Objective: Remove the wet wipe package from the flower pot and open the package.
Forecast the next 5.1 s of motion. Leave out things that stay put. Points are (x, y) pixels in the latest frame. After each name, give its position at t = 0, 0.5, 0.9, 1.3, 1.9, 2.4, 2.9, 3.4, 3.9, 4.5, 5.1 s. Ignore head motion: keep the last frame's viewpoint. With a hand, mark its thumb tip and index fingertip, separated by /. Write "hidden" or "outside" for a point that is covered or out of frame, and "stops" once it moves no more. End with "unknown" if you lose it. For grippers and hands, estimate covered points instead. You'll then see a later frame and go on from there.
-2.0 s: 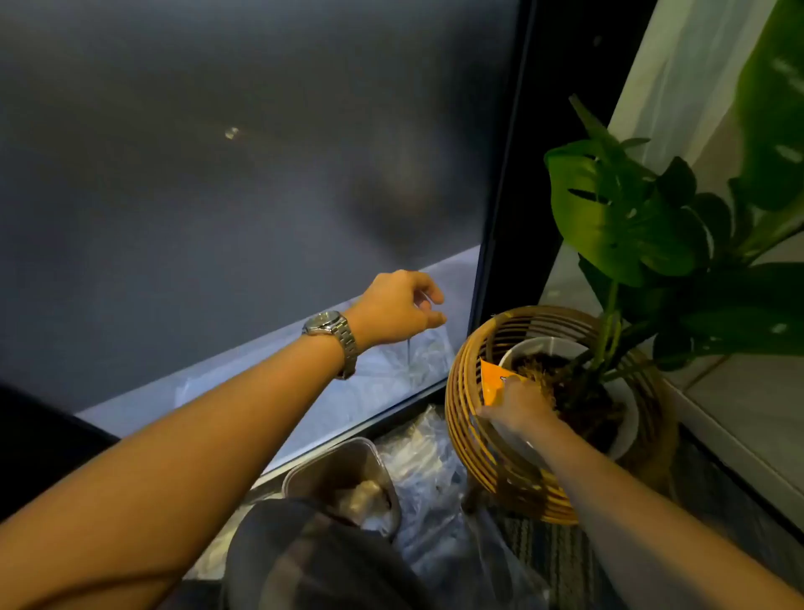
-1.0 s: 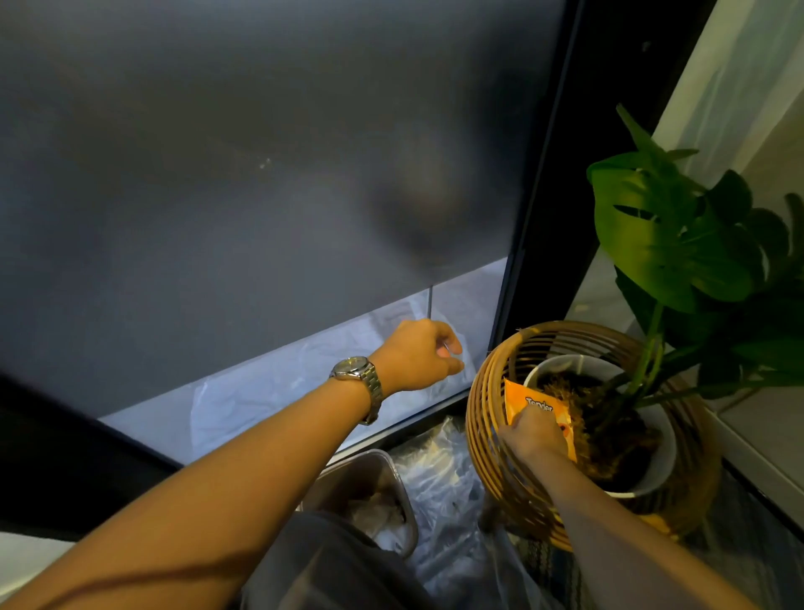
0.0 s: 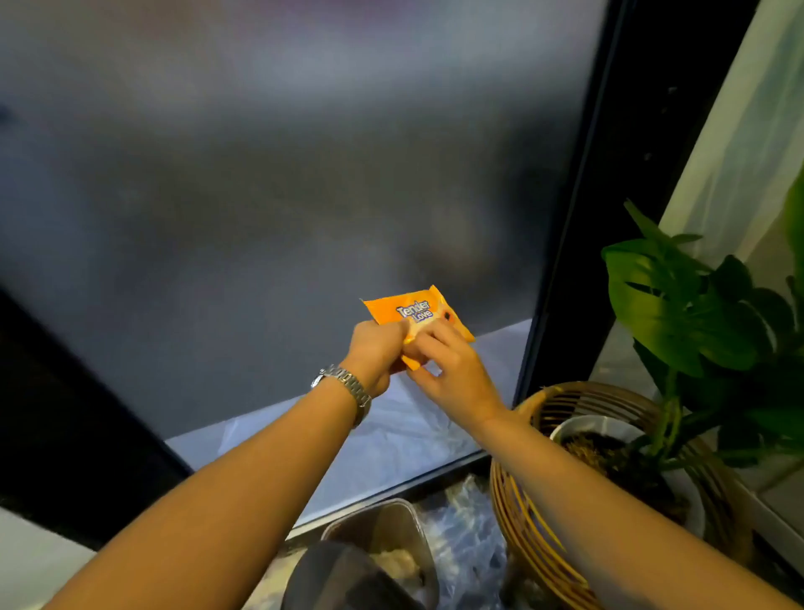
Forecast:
orange wet wipe package: (420, 319) (193, 302) outside outside outside (21, 312) outside (76, 297) (208, 291) (147, 311) (236, 287)
white wet wipe: hidden hidden hidden hidden hidden hidden hidden (163, 262) (197, 267) (212, 396) (270, 391)
left hand: (409, 328)/(417, 327) (250, 260)/(281, 287) (170, 241)/(168, 308) (110, 250)/(140, 270) (185, 267)/(193, 262) (200, 263)/(191, 277) (163, 244)/(158, 255) (98, 241)/(106, 247) (116, 178)/(98, 210) (235, 276)/(242, 288) (274, 256)/(294, 257)
right hand: (408, 361)/(410, 356) (265, 297)/(289, 281) (231, 253)/(241, 279) (266, 272)/(252, 274) (259, 244)/(248, 265) (271, 235)/(259, 258) (271, 231)/(256, 250) (300, 243)/(290, 257) (365, 251)/(357, 254) (345, 239)/(327, 258) (325, 272)/(356, 274)

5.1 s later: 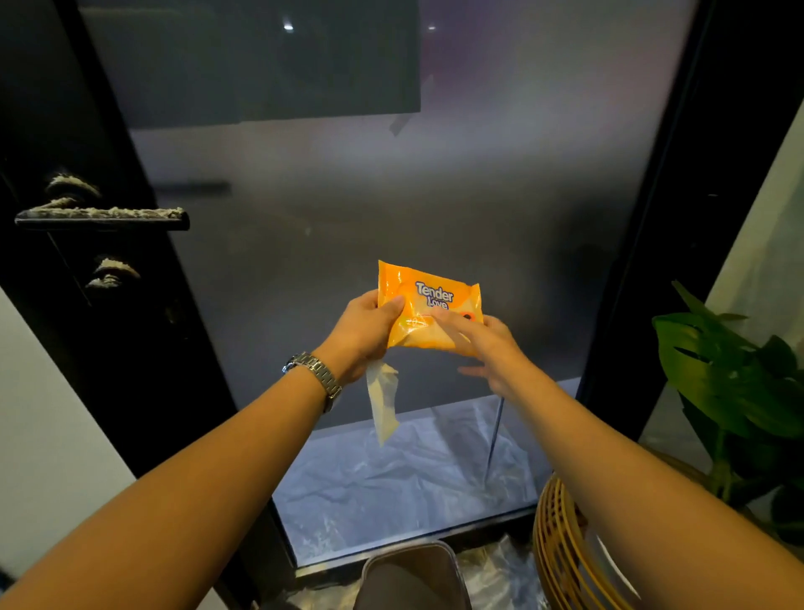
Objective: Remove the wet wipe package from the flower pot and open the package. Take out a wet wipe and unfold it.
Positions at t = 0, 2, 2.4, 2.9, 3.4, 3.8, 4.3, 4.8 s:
orange wet wipe package: (428, 309) hidden hidden hidden hidden (467, 493) (467, 493) hidden
white wet wipe: (382, 397) (440, 405) (372, 361) (261, 323) (236, 300) (239, 309) (158, 285) (4, 199)
left hand: (401, 296)/(409, 298) (450, 352)/(450, 342) (367, 300)/(366, 285) (244, 285)/(248, 287) (186, 260)/(202, 271) (217, 330)/(228, 325) (126, 272)/(131, 273) outside
right hand: (432, 311)/(448, 316) (499, 408)/(496, 421) (366, 342)/(367, 347) (260, 294)/(254, 297) (249, 263)/(247, 275) (250, 261)/(256, 274) (219, 287)/(214, 282) (218, 202)/(159, 130)

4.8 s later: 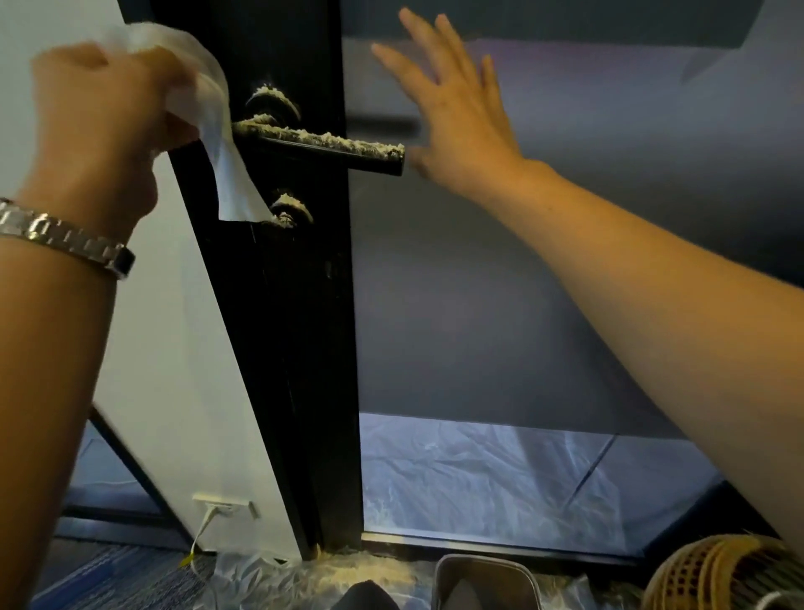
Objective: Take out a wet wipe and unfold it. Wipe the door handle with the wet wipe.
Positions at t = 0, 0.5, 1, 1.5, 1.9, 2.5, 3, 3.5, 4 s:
white wet wipe: (210, 107) (267, 84) (270, 81) (268, 76) (278, 83) (274, 77) (282, 90) (296, 101) (272, 82)
left hand: (177, 76)/(185, 57) (274, 51)/(272, 59) (277, 55)/(277, 71) (261, 49)/(264, 63) (273, 53)/(275, 52) (259, 52)/(273, 57) (271, 64)/(282, 56) (297, 77)/(302, 79) (274, 63)/(276, 63)
right hand: (421, 145)/(384, 39) (390, 200)/(365, 47) (382, 207)/(363, 44) (374, 203)/(328, 24) (374, 213)/(332, 22) (369, 219)/(345, 40) (356, 219)/(349, 60) (333, 198)/(353, 63) (335, 199)/(353, 61)

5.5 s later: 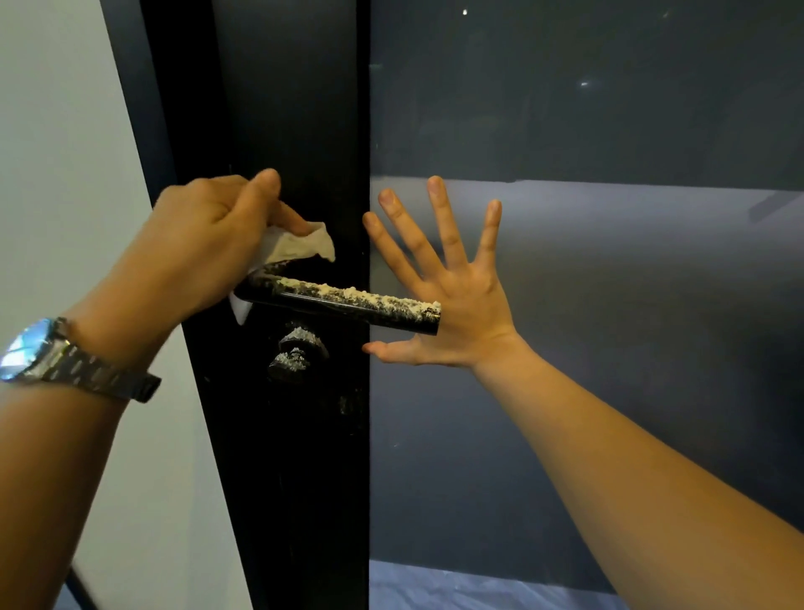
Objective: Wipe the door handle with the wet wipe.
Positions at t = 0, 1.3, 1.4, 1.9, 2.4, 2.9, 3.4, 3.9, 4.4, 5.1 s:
white wet wipe: (289, 248) (275, 271) (266, 282) (264, 305) (296, 284) (294, 280) (298, 267) (278, 259) (235, 255) (280, 250)
left hand: (274, 158)/(316, 217) (283, 202)/(275, 212) (275, 213)/(263, 236) (300, 239)/(286, 251) (301, 239)/(299, 239) (296, 233)/(299, 251) (296, 227)/(296, 223) (322, 211)/(300, 210) (276, 223)/(289, 222) (310, 224)/(319, 219)

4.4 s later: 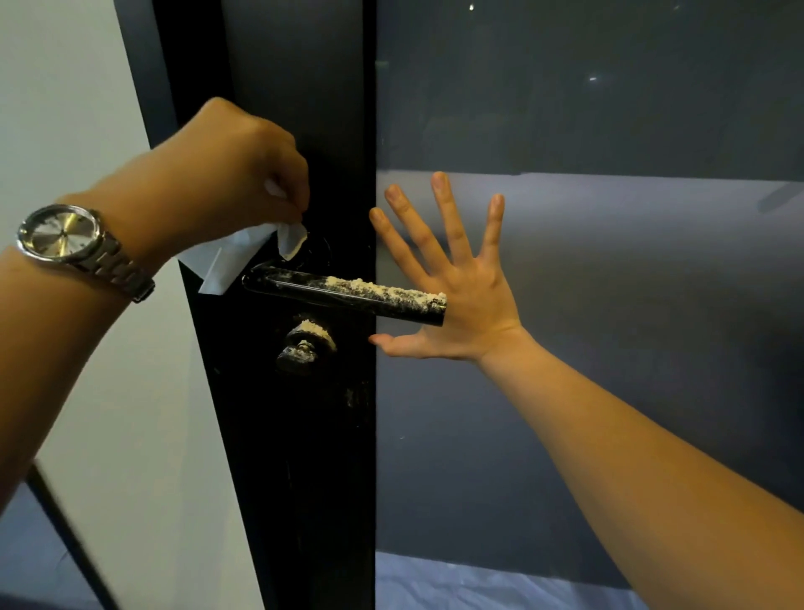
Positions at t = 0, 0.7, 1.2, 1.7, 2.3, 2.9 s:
white wet wipe: (245, 248) (289, 242) (298, 244) (305, 249) (314, 253) (298, 267)
left hand: (285, 216)/(298, 215) (318, 217)/(327, 212) (318, 218)/(320, 210) (318, 210)/(321, 207) (319, 210)/(324, 208) (296, 252)/(309, 253)
right hand: (367, 326)/(389, 202) (369, 325)/(390, 202) (368, 321)/(388, 203) (359, 320)/(376, 176) (359, 219)/(331, 158) (359, 216)/(334, 155)

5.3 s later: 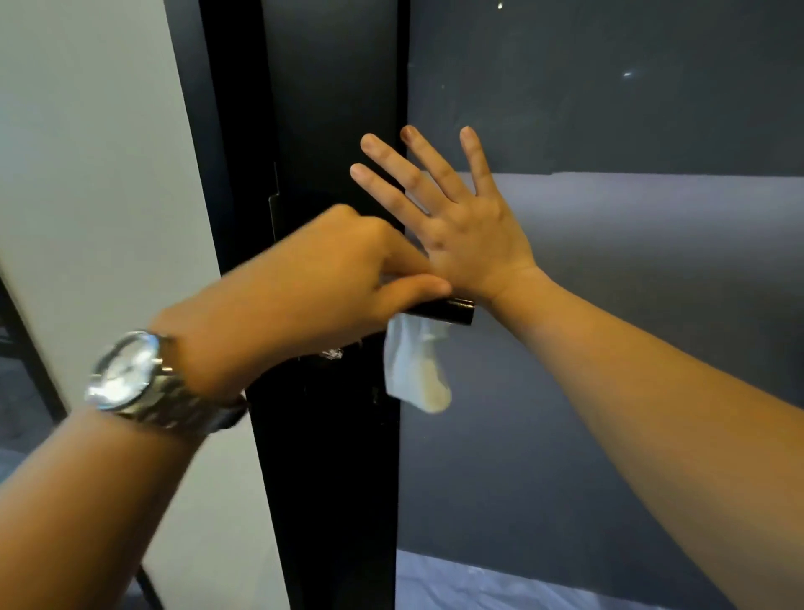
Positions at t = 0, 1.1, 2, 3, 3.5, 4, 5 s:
white wet wipe: (415, 356) (360, 372) (393, 359) (328, 311) (257, 198) (304, 214) (289, 207)
left hand: (465, 284)/(456, 289) (421, 335)/(434, 304) (439, 322)/(443, 299) (354, 239)/(349, 232) (215, 109)/(219, 144) (272, 111)/(269, 126) (243, 77)/(243, 102)

